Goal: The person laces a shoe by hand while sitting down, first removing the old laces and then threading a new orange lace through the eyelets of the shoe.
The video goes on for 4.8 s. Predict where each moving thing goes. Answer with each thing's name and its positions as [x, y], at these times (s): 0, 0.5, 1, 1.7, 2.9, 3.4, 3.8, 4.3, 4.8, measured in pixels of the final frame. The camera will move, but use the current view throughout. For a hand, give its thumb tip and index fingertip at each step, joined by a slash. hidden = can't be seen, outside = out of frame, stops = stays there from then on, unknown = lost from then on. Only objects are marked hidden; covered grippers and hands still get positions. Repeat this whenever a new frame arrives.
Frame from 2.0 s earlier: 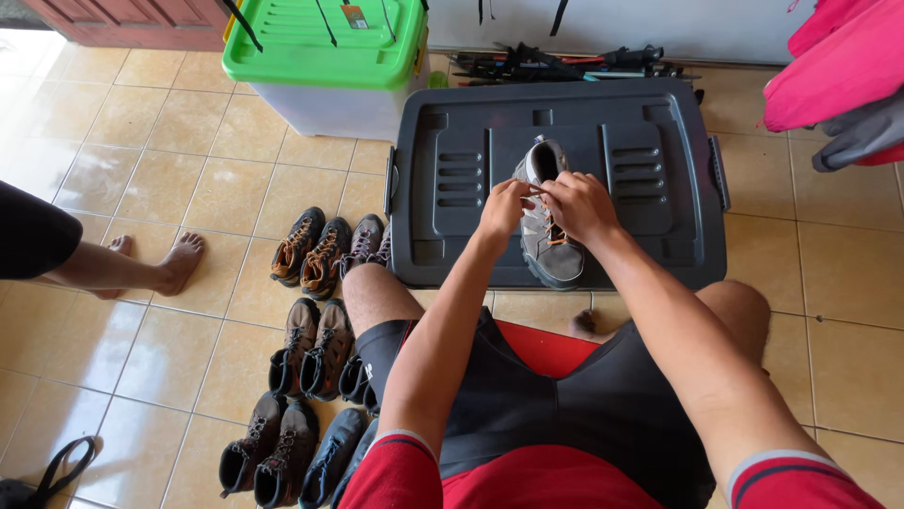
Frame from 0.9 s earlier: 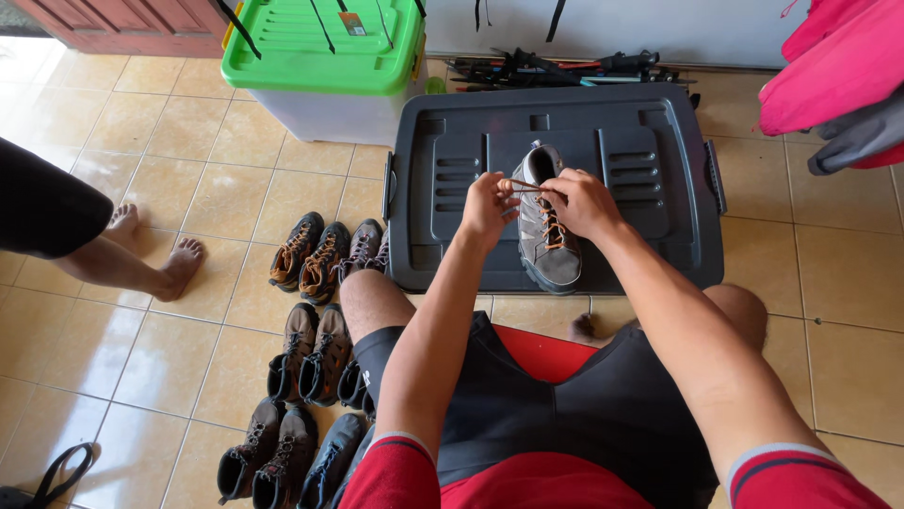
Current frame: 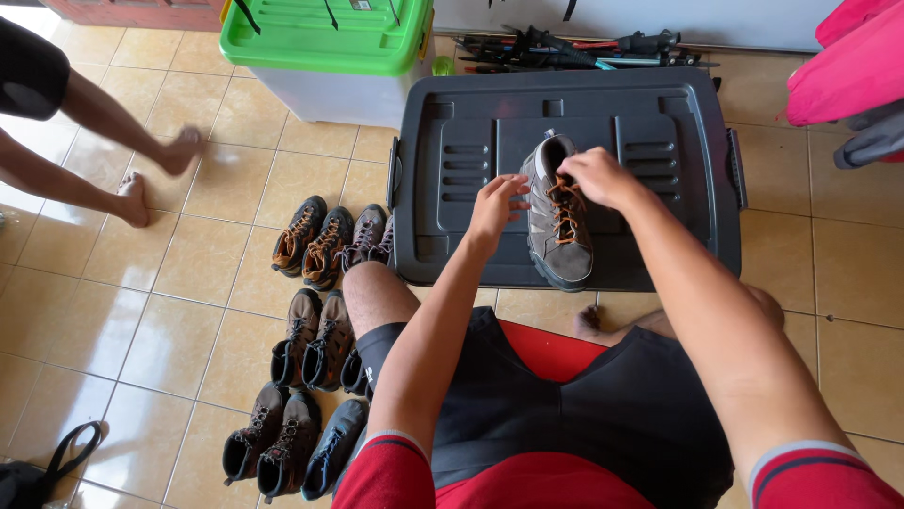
grey hiking shoe with orange laces: [557, 216] [556, 212] [558, 216] [558, 214] [556, 218] [559, 199] [483, 119] [315, 191] [250, 290]
left hand: [520, 179]/[528, 178] [503, 224]/[504, 227] [494, 233]/[496, 239] [488, 236]/[489, 241] [548, 173]/[552, 174] [541, 169]/[534, 177] [470, 127]/[450, 136] [310, 209]/[296, 224] [255, 313]/[247, 329]
right hand: [563, 162]/[556, 168] [570, 195]/[585, 201] [564, 151]/[561, 147] [563, 164]/[556, 150] [635, 206]/[636, 198] [642, 229]/[644, 221] [645, 230]/[646, 222] [645, 230]/[643, 223] [637, 233]/[636, 228]

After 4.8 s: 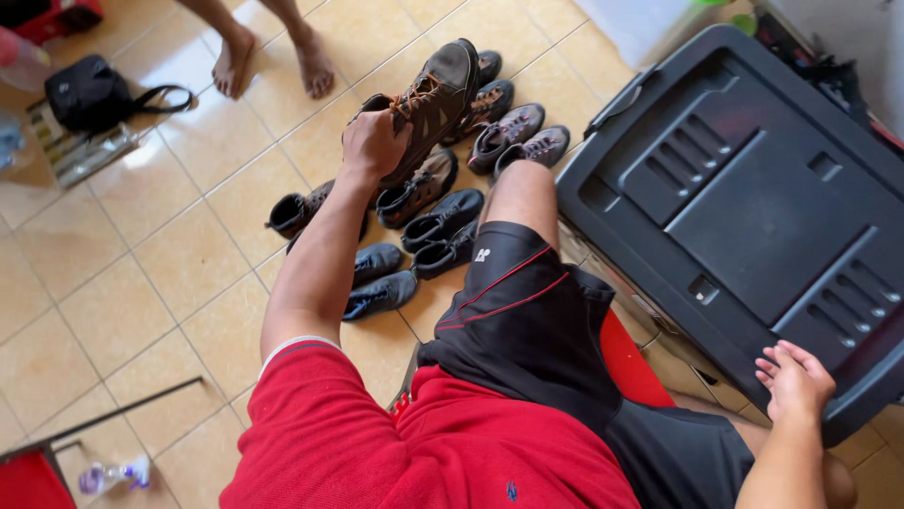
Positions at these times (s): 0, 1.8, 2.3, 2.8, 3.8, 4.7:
grey hiking shoe with orange laces: [427, 102] [364, 131] [371, 139] [371, 148] stops
left hand: [409, 125]/[390, 133] [359, 148]/[352, 149] [370, 153]/[357, 152] [394, 77]/[374, 70] [721, 336]/[746, 303] [645, 354]/[691, 326]

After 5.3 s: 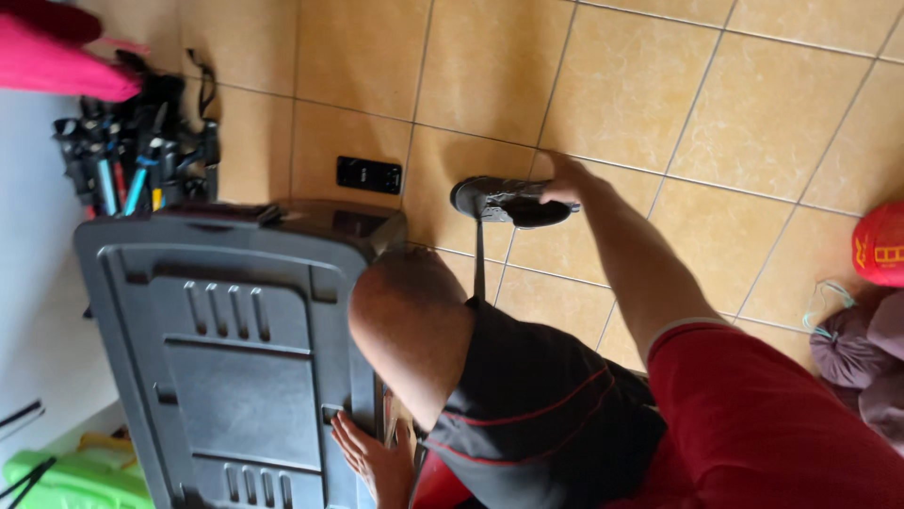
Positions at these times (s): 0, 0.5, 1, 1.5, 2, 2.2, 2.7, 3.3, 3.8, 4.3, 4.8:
grey hiking shoe without laces: [511, 201] [511, 197] [525, 159] [265, 185] [268, 478] outside [288, 504] [285, 496] [282, 493] [290, 483] [288, 501]
left hand: [403, 423]/[338, 416] [414, 428]/[344, 415] [412, 430]/[349, 421] [353, 482]/[311, 465] outside outside [365, 506]/outside [360, 500]/outside outside outside outside
right hand: [544, 201]/[539, 148] [540, 190]/[528, 172] [563, 159]/[552, 149] [347, 194]/[336, 167] [288, 473]/[312, 450] [307, 499]/[331, 461] [316, 492]/[306, 479] [296, 494]/[300, 470] [230, 438]/[229, 436] [327, 503]/[329, 480] outside/[311, 506]

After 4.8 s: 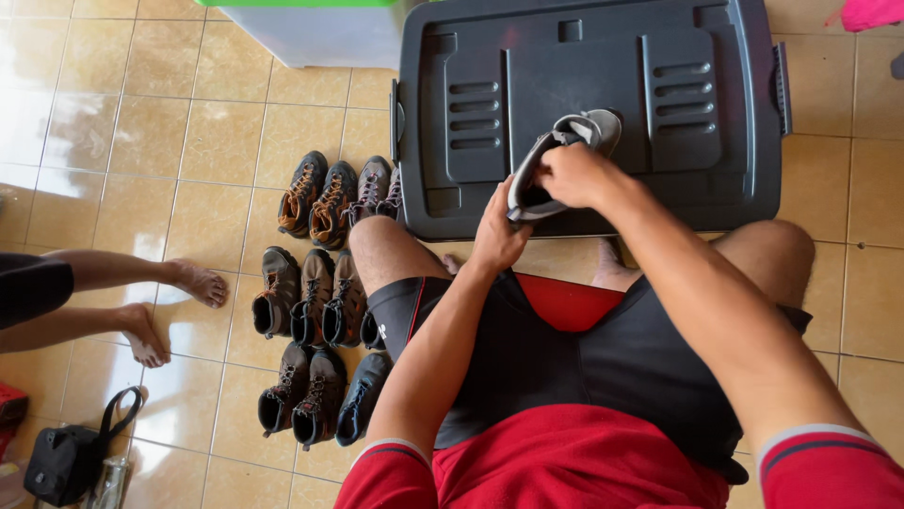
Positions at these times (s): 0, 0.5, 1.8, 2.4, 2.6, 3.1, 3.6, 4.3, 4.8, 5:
grey hiking shoe without laces: [559, 158] [563, 164] [574, 158] [523, 114] [514, 113] [506, 109] [496, 132] stops
bundled orange shoelace: hidden [647, 152] [647, 152] [647, 152] [647, 152] [639, 132] [594, 201] [565, 211] [599, 230] [598, 229]
left hand: [531, 224]/[519, 173] [527, 222]/[519, 177] [554, 205]/[548, 177] [477, 99]/[494, 90] [469, 76]/[491, 79] [461, 65]/[482, 32] [595, 223]/[596, 206] [577, 223]/[572, 215] [589, 238]/[592, 220] [592, 239]/[597, 227]
right hand: [540, 183]/[544, 178] [634, 141]/[653, 114] [686, 154]/[667, 159] [665, 165]/[661, 165] [630, 179]/[632, 167] [633, 152]/[637, 152] [590, 206]/[603, 194] [586, 214]/[579, 213] [602, 204]/[598, 208] [603, 201]/[606, 206]

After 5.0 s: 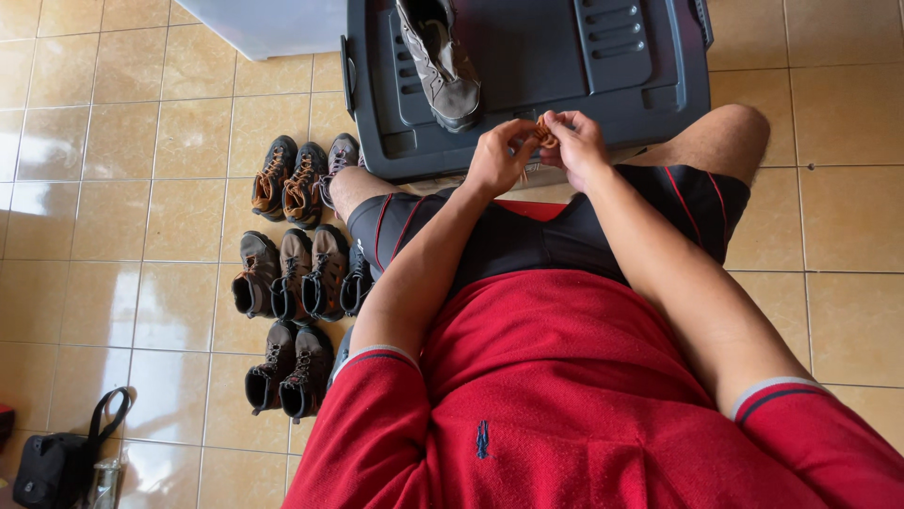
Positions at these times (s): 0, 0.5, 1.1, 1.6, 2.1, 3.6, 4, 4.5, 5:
bundled orange shoelace: [544, 136] [525, 131] [528, 145] [519, 127] [523, 131] [520, 135] [524, 137] stops
left hand: [537, 142]/[540, 130] [524, 137]/[522, 134] [522, 138]/[530, 130] [523, 137]/[520, 134] [517, 141]/[516, 140] [509, 147]/[508, 141] [512, 146]/[513, 141] stops
right hand: [545, 110]/[550, 118] [527, 138]/[523, 129] [532, 133]/[528, 139] [530, 138]/[527, 127] [531, 137]/[522, 136] [535, 134]/[526, 120] [539, 123]/[531, 122] [533, 133]/[522, 131] [546, 121]/[536, 121]

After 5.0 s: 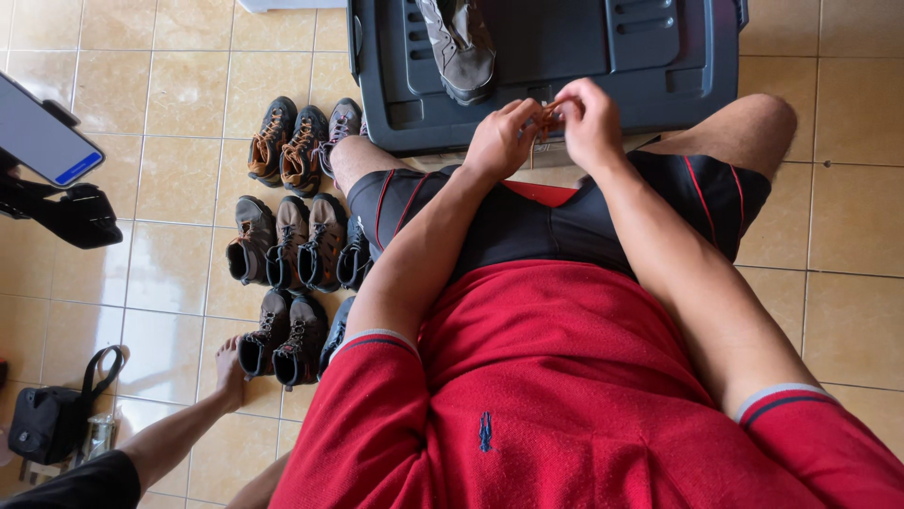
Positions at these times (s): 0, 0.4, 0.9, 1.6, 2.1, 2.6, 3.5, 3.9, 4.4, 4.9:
bundled orange shoelace: [547, 117] [534, 114] [547, 102] [549, 101] [553, 96] [552, 88] [546, 95] [553, 98] [551, 96] [531, 87]
left hand: [538, 125]/[537, 121] [529, 118]/[529, 109] [512, 112]/[515, 103] [532, 122]/[532, 113] [550, 110]/[545, 94] [543, 99]/[545, 106] [549, 111]/[544, 99] [552, 120]/[548, 108] [544, 113]/[539, 110] [512, 95]/[511, 95]
right hand: [568, 99]/[558, 98] [556, 107]/[553, 100] [601, 75]/[601, 73] [562, 102]/[554, 99] [560, 97]/[555, 92] [549, 104]/[553, 85] [552, 108]/[556, 99] [548, 117]/[557, 112] [546, 115]/[549, 113] [556, 109]/[562, 87]

